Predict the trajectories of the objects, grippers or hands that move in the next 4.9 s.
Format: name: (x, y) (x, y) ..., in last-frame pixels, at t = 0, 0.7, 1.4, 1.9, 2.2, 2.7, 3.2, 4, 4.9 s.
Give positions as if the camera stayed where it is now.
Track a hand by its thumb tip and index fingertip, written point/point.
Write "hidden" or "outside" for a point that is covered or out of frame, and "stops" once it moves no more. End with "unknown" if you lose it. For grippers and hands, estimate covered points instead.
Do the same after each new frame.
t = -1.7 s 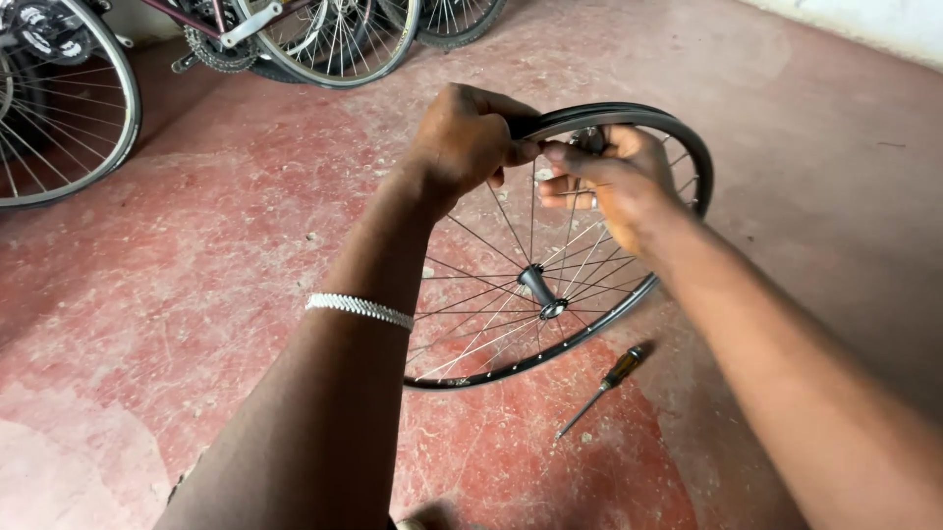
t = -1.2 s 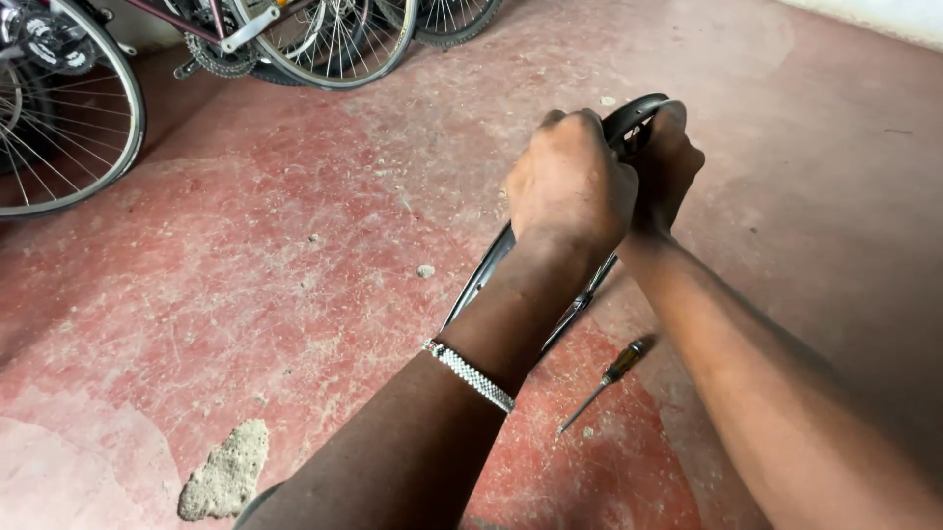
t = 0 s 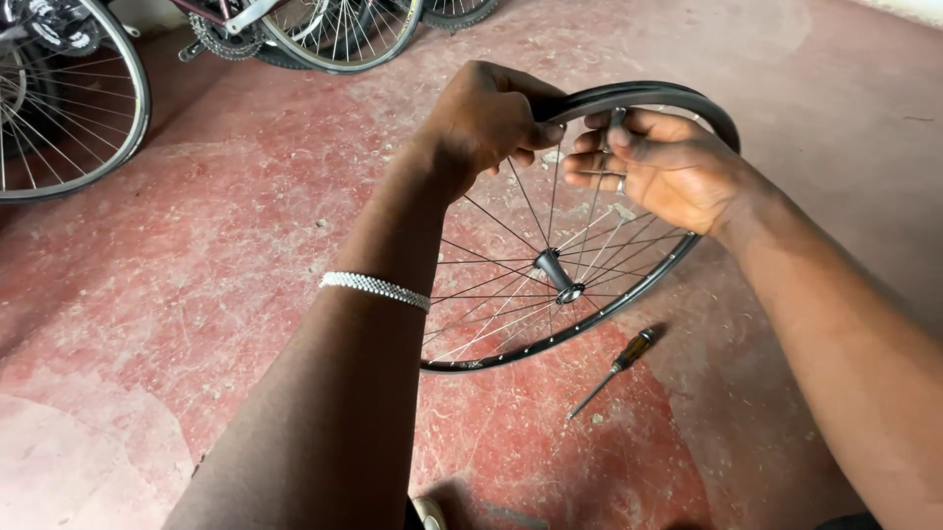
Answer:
black spoked bicycle wheel without tire: (557, 274) (556, 269) (550, 268) (542, 272) (534, 272) (524, 276) (523, 276) (577, 288) (536, 292)
small round metal spoke wrench: (616, 125) (620, 118) (593, 135) (629, 135) (592, 136) (563, 129) (562, 129) hidden (543, 159)
left hand: (539, 138)/(574, 113) (558, 131)/(588, 118) (548, 129)/(573, 99) (523, 126)/(539, 105) (558, 120)/(558, 84) (529, 117)/(543, 102) (531, 113)/(547, 99) (582, 127)/(589, 110) (524, 139)/(497, 139)
right hand: (611, 146)/(589, 141) (590, 119)/(594, 122) (584, 130)/(594, 133) (632, 128)/(624, 123) (590, 129)/(589, 122) (565, 124)/(562, 111) (556, 122)/(559, 112) (585, 120)/(588, 144) (502, 174)/(500, 145)

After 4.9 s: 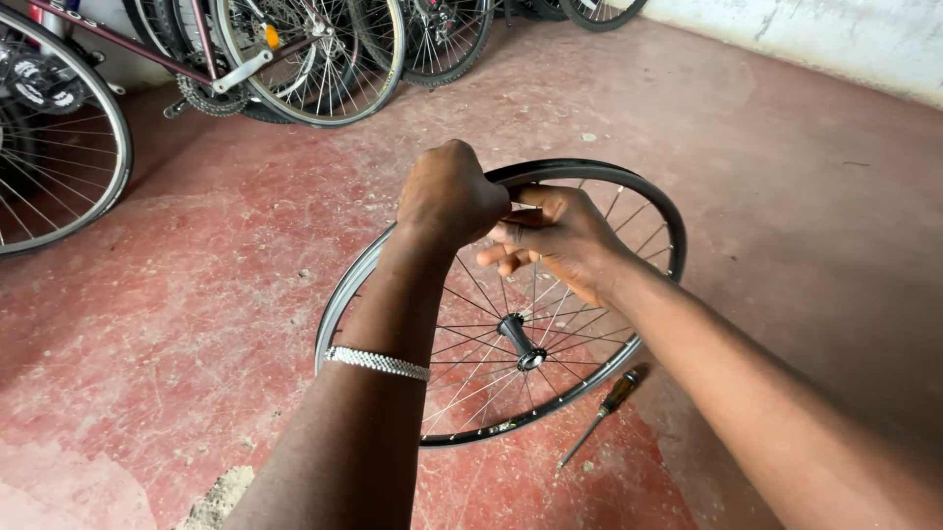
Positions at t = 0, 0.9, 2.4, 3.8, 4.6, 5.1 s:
black spoked bicycle wheel without tire: (520, 340) (527, 318) (534, 333) (544, 329) (522, 333) (524, 334)
small round metal spoke wrench: (522, 215) (535, 209) (553, 218) hidden (529, 203) (524, 204)
left hand: (503, 197)/(478, 196) (501, 192)/(494, 179) (557, 187)/(555, 170) (570, 200)/(593, 171) (502, 204)/(518, 159) (495, 210)/(510, 163)
right hand: (483, 231)/(481, 202) (531, 217)/(526, 208) (544, 202)/(543, 194) (576, 196)/(568, 195) (527, 215)/(506, 207) (514, 219)/(503, 209)

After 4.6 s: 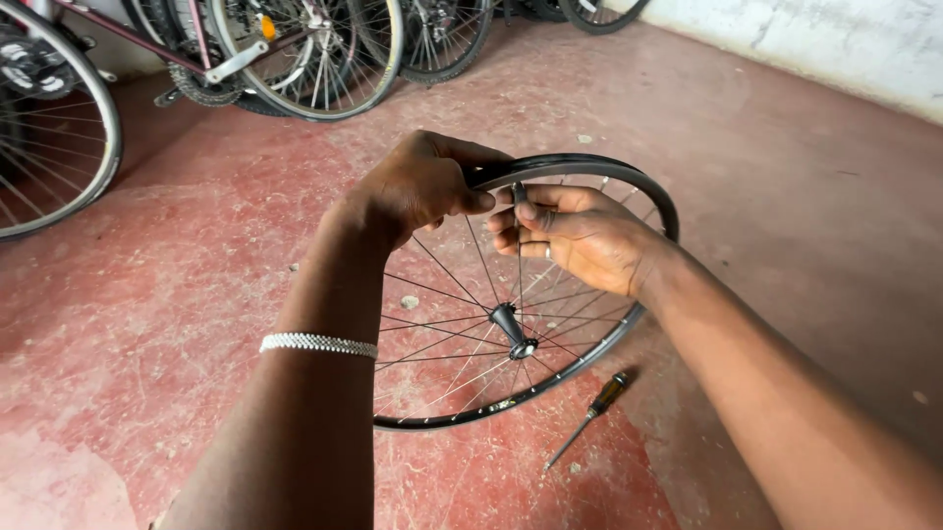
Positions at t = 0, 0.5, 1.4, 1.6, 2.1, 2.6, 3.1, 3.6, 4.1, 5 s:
black spoked bicycle wheel without tire: (511, 330) (513, 332) (531, 322) (530, 322) (515, 324) (518, 323) (520, 325) (507, 332) (514, 328) (532, 325)
left hand: (493, 199)/(511, 154) (486, 205)/(502, 158) (576, 179)/(540, 169) (558, 170)/(535, 167) (521, 172)/(527, 166) (534, 159)/(508, 166) (535, 178)/(507, 169) (528, 165)/(495, 192) (532, 164)/(491, 167) (565, 175)/(558, 172)
right hand: (518, 210)/(497, 202) (505, 214)/(494, 204) (553, 186)/(546, 198) (557, 173)/(536, 176) (517, 202)/(508, 191) (558, 188)/(555, 202) (537, 183)/(548, 191) (508, 208)/(505, 192) (507, 193)/(515, 189) (543, 200)/(527, 211)

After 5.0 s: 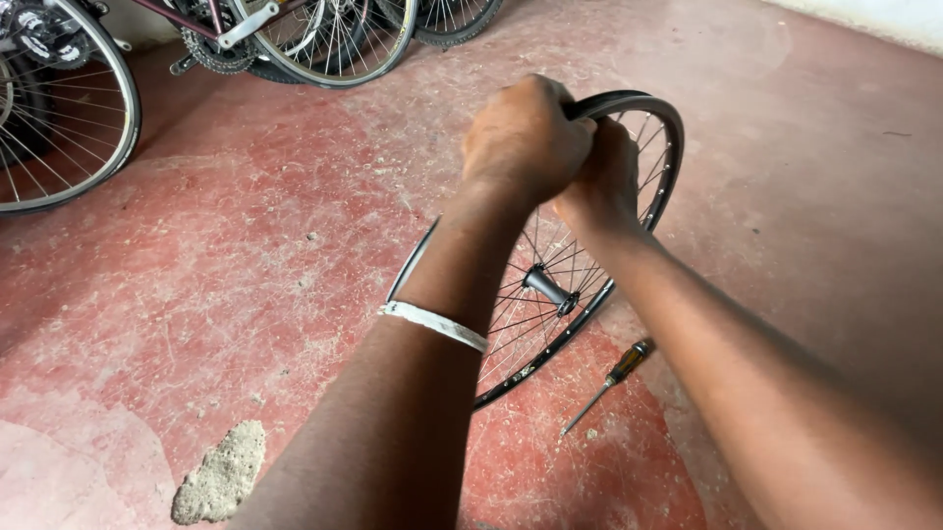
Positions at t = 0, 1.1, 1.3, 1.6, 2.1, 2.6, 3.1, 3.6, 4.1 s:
black spoked bicycle wheel without tire: (550, 289) (540, 283) (544, 288) (541, 283) (524, 287) (525, 284) (529, 289) (525, 295) (567, 278)
small round metal spoke wrench: hidden (578, 121) (568, 127) (552, 136) (525, 152) (544, 144) (561, 144) (562, 136) (631, 119)
left hand: (588, 128)/(579, 126) (545, 131)/(555, 124) (577, 140)/(563, 122) (556, 135)/(546, 124) (516, 123)/(522, 118) (512, 125)/(508, 118) (537, 124)/(529, 128) (543, 130)/(526, 149) (594, 133)/(572, 148)
right hand: (563, 159)/(546, 171) (565, 150)/(572, 154) (591, 140)/(602, 154) (557, 130)/(561, 131) (524, 137)/(518, 147) (549, 135)/(542, 143) (575, 128)/(556, 132) (537, 131)/(537, 135) (624, 134)/(640, 146)

